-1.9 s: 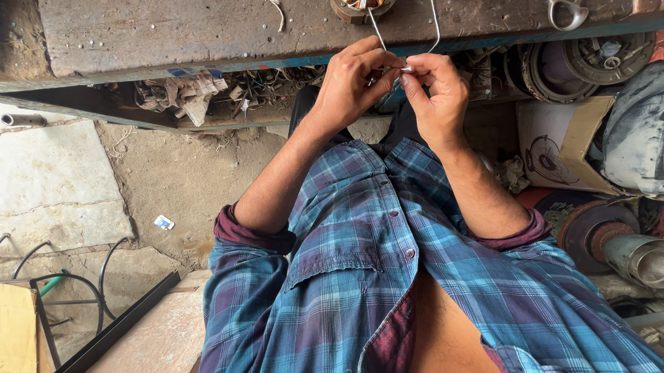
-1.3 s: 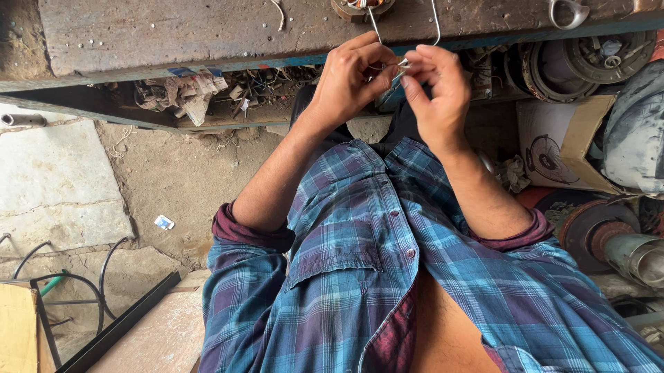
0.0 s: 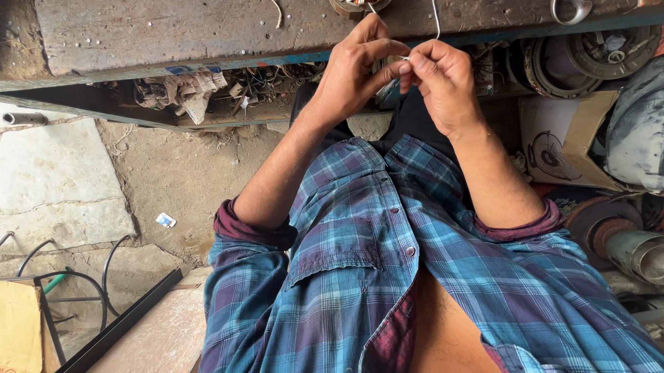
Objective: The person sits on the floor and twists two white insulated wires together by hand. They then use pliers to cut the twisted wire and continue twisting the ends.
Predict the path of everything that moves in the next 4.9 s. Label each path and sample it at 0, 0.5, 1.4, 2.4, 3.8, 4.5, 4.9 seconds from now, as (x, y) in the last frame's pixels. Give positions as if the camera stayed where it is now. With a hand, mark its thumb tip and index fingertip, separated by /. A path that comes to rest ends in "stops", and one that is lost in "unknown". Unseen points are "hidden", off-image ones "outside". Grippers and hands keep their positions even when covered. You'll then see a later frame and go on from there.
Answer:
white cord: (405, 58) (401, 52) (394, 31) (387, 35) (388, 48) (388, 59) (390, 53)
left hand: (407, 68)/(405, 50) (393, 57)/(389, 48) (392, 52)/(384, 46) (369, 50)/(378, 28) (379, 51)/(376, 41) (382, 59)/(382, 48) (372, 55)/(364, 46)
right hand: (416, 57)/(409, 65) (418, 51)/(411, 64) (398, 37)/(391, 33) (387, 36)/(386, 33) (399, 40)/(387, 49) (398, 50)/(392, 57) (400, 50)/(400, 51)

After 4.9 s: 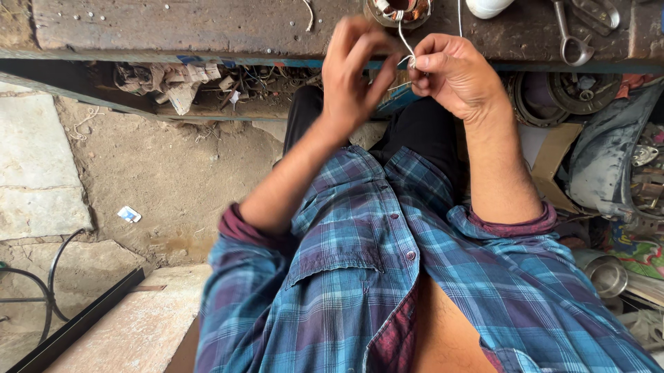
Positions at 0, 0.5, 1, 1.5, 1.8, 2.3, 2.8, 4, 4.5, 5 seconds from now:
white cord: (412, 60) (409, 56) (409, 56) (400, 54) (397, 50) (409, 42) (415, 38) (408, 31) (407, 46) (408, 45)
left hand: (398, 60)/(392, 51) (402, 63)/(406, 62) (404, 60)/(400, 66) (397, 67)/(392, 67) (381, 44)/(381, 33) (410, 36)/(410, 25) (413, 39)/(411, 27) (401, 33)/(397, 27) (399, 37)/(393, 28) (388, 34)/(384, 26)
right hand: (423, 57)/(421, 59) (418, 57)/(418, 57) (417, 56)/(418, 56) (402, 52)/(404, 57) (400, 50)/(403, 55) (416, 43)/(420, 44) (420, 32)/(425, 29) (396, 57)/(415, 32) (403, 56)/(405, 54) (419, 60)/(420, 60)

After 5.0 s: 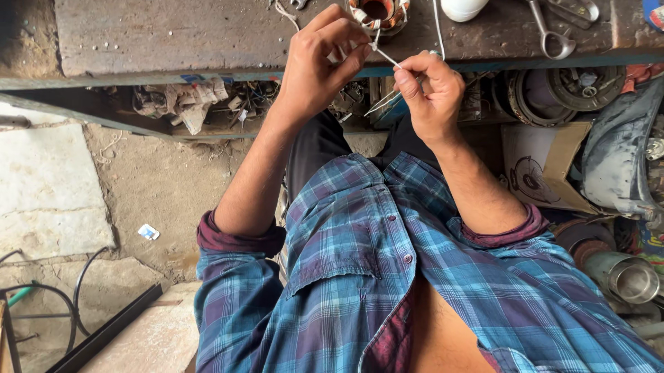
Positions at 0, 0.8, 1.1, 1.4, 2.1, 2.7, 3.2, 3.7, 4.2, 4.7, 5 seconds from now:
white cord: (386, 57) (389, 77) (391, 82) (396, 90) (398, 89) (392, 94) (397, 96) (397, 94) (391, 95) stops
left hand: (367, 48)/(362, 41) (366, 64)/(363, 60) (370, 71)/(370, 60) (399, 82)/(401, 76) (373, 75)/(387, 76) (387, 82)/(390, 83) (396, 92)/(400, 89) (382, 81)/(393, 79) (382, 73)/(385, 79) (375, 72)/(378, 78) (370, 72)/(380, 73)
right hand: (398, 71)/(400, 71) (406, 93)/(408, 94) (402, 100)/(405, 100) (401, 113)/(403, 113) (403, 116)/(406, 117) (404, 116)/(406, 117) (402, 123)/(404, 123) (404, 123)/(406, 123) (399, 125)/(402, 126) (395, 126)/(398, 129) (404, 126)/(406, 127)

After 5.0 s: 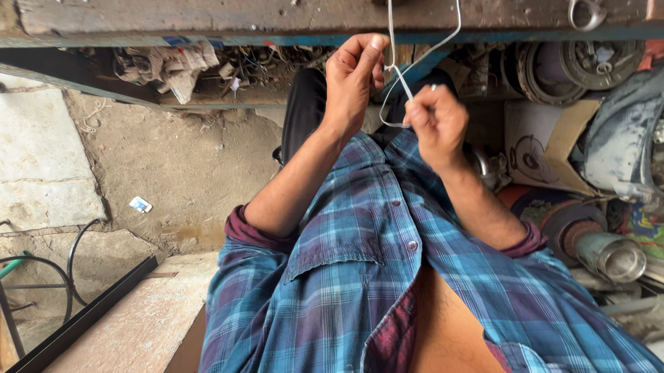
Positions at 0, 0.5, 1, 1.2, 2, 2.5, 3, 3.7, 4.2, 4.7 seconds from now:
white cord: (398, 73) (397, 80) (396, 82) (395, 81) (400, 71) (396, 71) (391, 66) (408, 67) (414, 69) (414, 65)
metal scissors: (587, 12) (587, 12) (587, 12) (587, 12) (587, 12) (587, 12) (580, 32) (573, 49) (472, 107) (425, 87)
left hand: (380, 45)/(390, 46) (397, 69)/(392, 65) (393, 63)/(398, 65) (391, 60)/(397, 62) (395, 71)/(399, 72) (393, 70)/(395, 72) (388, 70)/(388, 68) (397, 69)/(402, 65) (405, 70)/(408, 70) (402, 69)/(408, 66)
right hand: (414, 107)/(415, 109) (398, 115)/(403, 113) (404, 104)/(401, 104) (403, 104)/(400, 104) (414, 99)/(407, 105) (416, 95)/(409, 100) unknown

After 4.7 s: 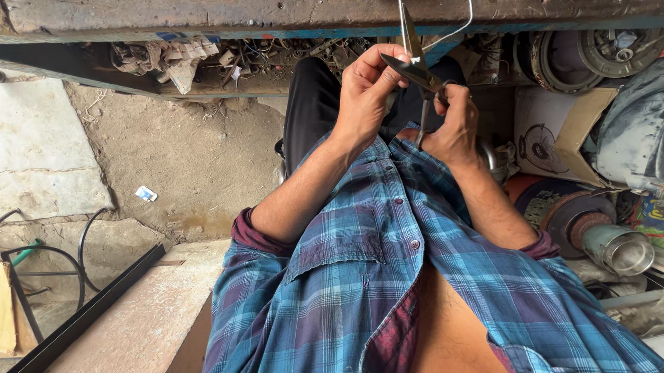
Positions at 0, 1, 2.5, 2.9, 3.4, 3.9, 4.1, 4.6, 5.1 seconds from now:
white cord: (416, 58) (413, 41) (418, 44) (417, 45) (414, 46) (404, 51) (405, 51) (394, 59) (388, 66)
metal scissors: (427, 81) (418, 81) (420, 79) (418, 81) (417, 83) (442, 80) (425, 81) (552, 48) (628, 16)
left hand: (403, 63)/(410, 59) (397, 61)/(402, 59) (400, 57)/(403, 58) (400, 57)/(402, 61) (399, 56)/(395, 65) (396, 51)/(399, 55) (396, 50)/(398, 52) (390, 65)/(394, 55) (384, 71)/(386, 74)
right hand: (394, 137)/(441, 94) (388, 132)/(427, 98) (391, 132)/(429, 98) (389, 130)/(424, 105) (390, 129)/(425, 110) (403, 133)/(431, 95) (394, 136)/(431, 95) (513, 57)/(525, 66) (606, 4)/(626, 1)

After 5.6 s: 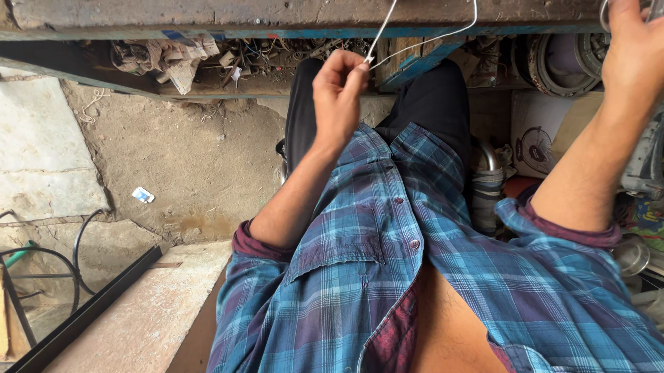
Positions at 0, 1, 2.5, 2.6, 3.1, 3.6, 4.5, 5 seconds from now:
white cord: (370, 62) (380, 95) (386, 71) (383, 72) (398, 83) (387, 109) (379, 132) (384, 103)
metal scissors: (622, 12) outside stops
left hand: (366, 65)/(368, 69) (381, 132)/(389, 120) (414, 297)/(439, 292) (411, 261)/(432, 248) (393, 97)/(399, 109) (338, 125)/(335, 137) (389, 91)/(395, 83) (387, 44)/(385, 51)
right hand: (621, 4)/(627, 5) outside (437, 42)/(425, 49) (432, 49)/(421, 60) (375, 143)/(372, 136) (490, 38)/(466, 33) (401, 118)/(398, 128) (408, 99)/(407, 87)

